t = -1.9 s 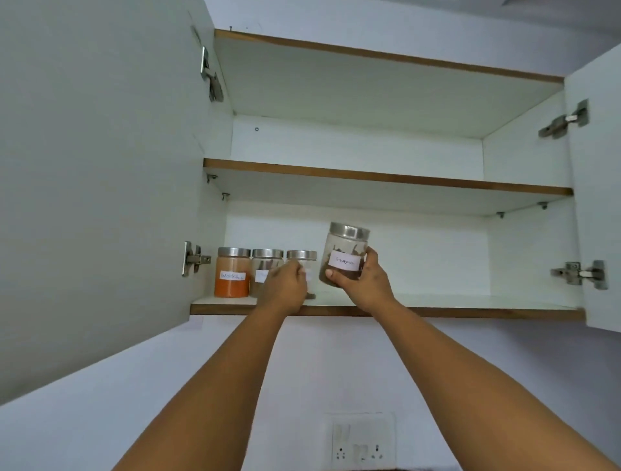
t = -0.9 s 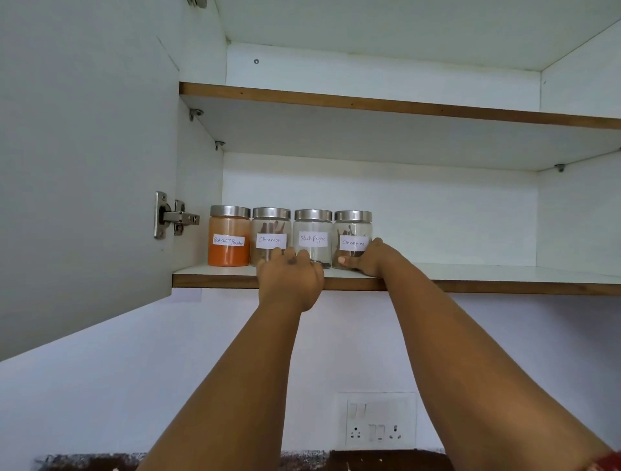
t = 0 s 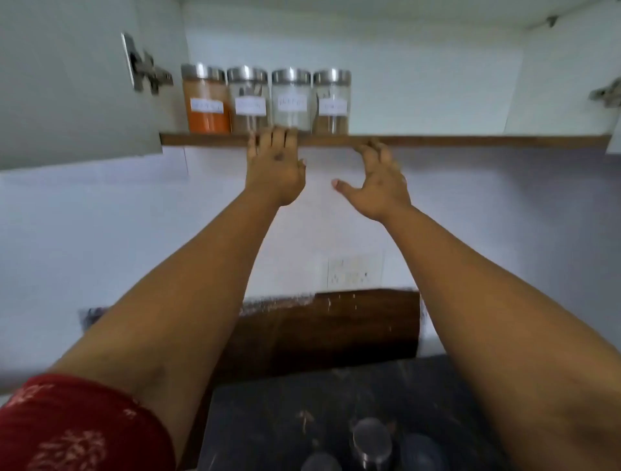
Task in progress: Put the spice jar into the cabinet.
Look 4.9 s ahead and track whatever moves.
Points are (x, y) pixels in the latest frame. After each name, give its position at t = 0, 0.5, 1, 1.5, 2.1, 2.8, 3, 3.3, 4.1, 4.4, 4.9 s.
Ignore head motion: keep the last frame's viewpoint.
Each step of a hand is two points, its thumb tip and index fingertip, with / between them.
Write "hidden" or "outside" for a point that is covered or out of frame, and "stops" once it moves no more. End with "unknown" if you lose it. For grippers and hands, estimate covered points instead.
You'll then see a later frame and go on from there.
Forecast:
steel-lid jar of green fennel seeds: (320, 463) (320, 463) outside (344, 420) (347, 416) (353, 417) (355, 393) (389, 241) (384, 106) (375, 109) (374, 108)
left hand: (302, 156)/(292, 133) outside/(281, 444) outside/(287, 462) (351, 414)/(324, 403) (335, 407)/(348, 420) (339, 394)/(353, 412) (342, 369)/(357, 386) (372, 229)/(390, 243) (344, 111)/(332, 117) (342, 111)/(330, 120) (341, 111)/(331, 123)
right hand: (333, 182)/(358, 148) outside/(325, 438) (289, 450)/(313, 454) (330, 386)/(328, 401) (341, 381)/(340, 386) (346, 375)/(340, 384) (344, 367)/(338, 372) (365, 256)/(383, 244) (363, 129)/(401, 106) (357, 136)/(389, 114) (355, 132)/(395, 120)

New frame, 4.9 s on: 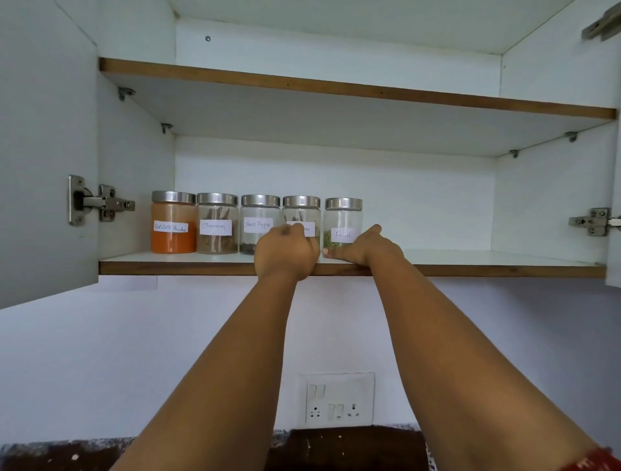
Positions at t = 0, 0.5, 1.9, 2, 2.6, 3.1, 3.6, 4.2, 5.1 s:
grey-lid jar of black pepper: hidden hidden outside outside hidden hidden hidden outside (420, 328)
left hand: (305, 231)/(297, 240) (317, 291)/(305, 251) unknown
right hand: (323, 249)/(369, 235) (360, 285)/(377, 256) outside outside unknown

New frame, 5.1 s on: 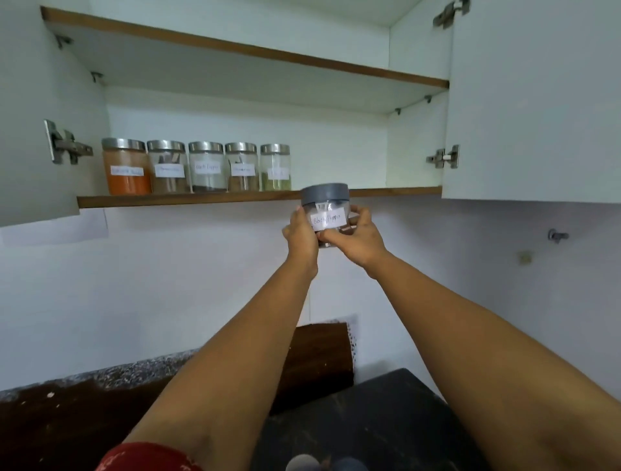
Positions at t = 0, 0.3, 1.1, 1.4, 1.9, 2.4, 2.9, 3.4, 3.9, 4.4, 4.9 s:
grey-lid jar of black pepper: (326, 213) (323, 163) (307, 168) stops
steel-lid jar of cloves: (303, 463) (303, 463) (303, 463) (303, 463) (303, 463) (303, 463) (303, 463) (303, 463) outside (284, 464) (293, 424)
left hand: (301, 208)/(315, 212) (303, 152)/(304, 151) (290, 177)/(283, 189) (289, 178)/(282, 188) (287, 180)/(281, 190) (299, 227)/(290, 191) (299, 351)/(274, 317) outside/(281, 468) outside/(263, 453) outside/(262, 445) (277, 410)/(283, 423)
right hand: (319, 232)/(346, 207) (316, 181)/(339, 161) (302, 182)/(315, 178) (300, 183)/(312, 179) (309, 176)/(335, 158) (328, 214)/(332, 196) (339, 346)/(347, 337) (354, 463)/(365, 445) outside/(298, 444) (271, 429)/(293, 443) (282, 398)/(276, 415)

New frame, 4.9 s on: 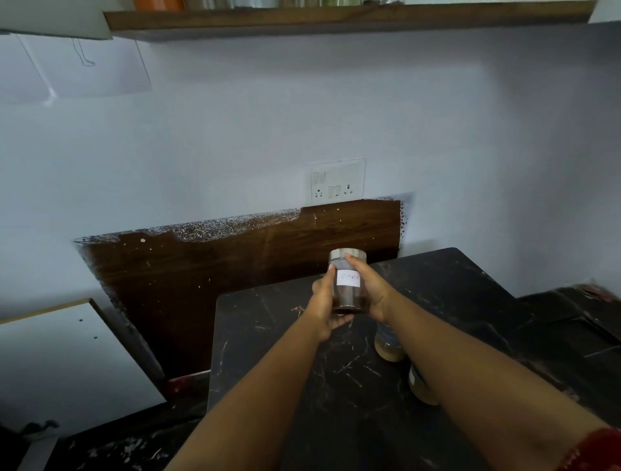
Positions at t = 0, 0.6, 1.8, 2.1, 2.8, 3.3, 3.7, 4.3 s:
steel-lid jar of cloves: (348, 281) (348, 257) outside outside outside outside outside outside
left hand: (337, 267)/(341, 279) (333, 242)/(337, 255) outside/(394, 3) outside outside/(392, 2) outside/(392, 3) outside/(391, 3) (414, 50)/outside
right hand: (343, 257)/(334, 271) (338, 251)/(350, 255) outside outside (422, 5)/outside (420, 5)/outside (421, 0)/outside (463, 17)/outside

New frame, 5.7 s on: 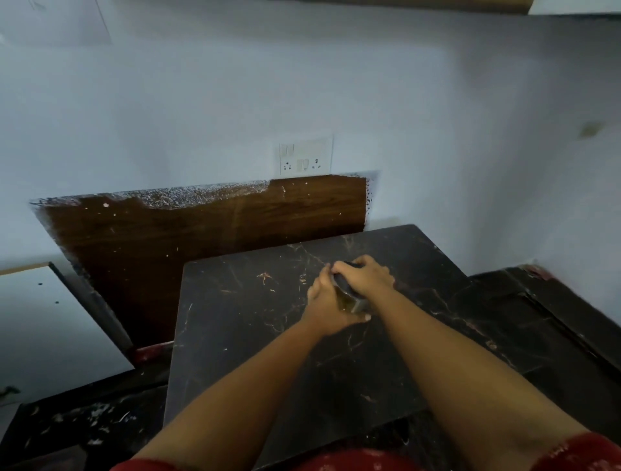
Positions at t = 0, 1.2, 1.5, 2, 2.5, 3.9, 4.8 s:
grey-lid jar of brown coriander powder: (350, 290) (319, 249) (316, 247) (309, 239) (344, 175) outside outside
left hand: (370, 316)/(332, 263) (301, 230)/(317, 244) (300, 225)/(318, 245) (287, 223)/(311, 240) (320, 165)/(318, 176) outside outside
right hand: (331, 265)/(350, 264) (307, 218)/(312, 228) (309, 213)/(310, 228) (307, 226)/(314, 229) (331, 191)/(364, 166) outside outside

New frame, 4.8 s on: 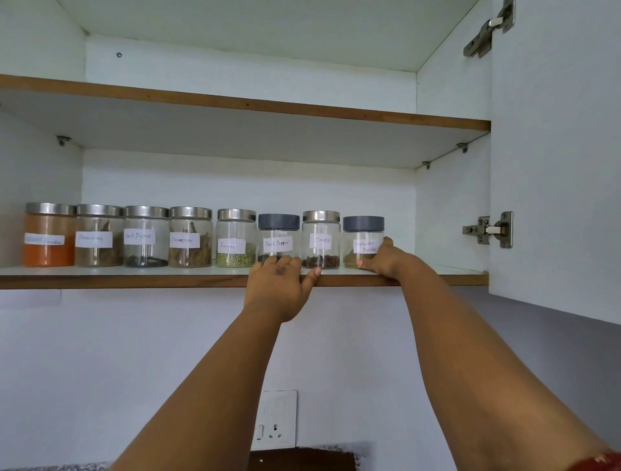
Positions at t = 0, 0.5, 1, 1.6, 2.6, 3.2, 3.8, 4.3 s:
left hand: (314, 267)/(295, 272) (315, 267)/(295, 272) (314, 279)/(304, 260) outside/(219, 458) outside outside outside outside
right hand: (355, 262)/(380, 243) (354, 265)/(385, 248) (351, 268)/(389, 254) outside outside outside outside outside

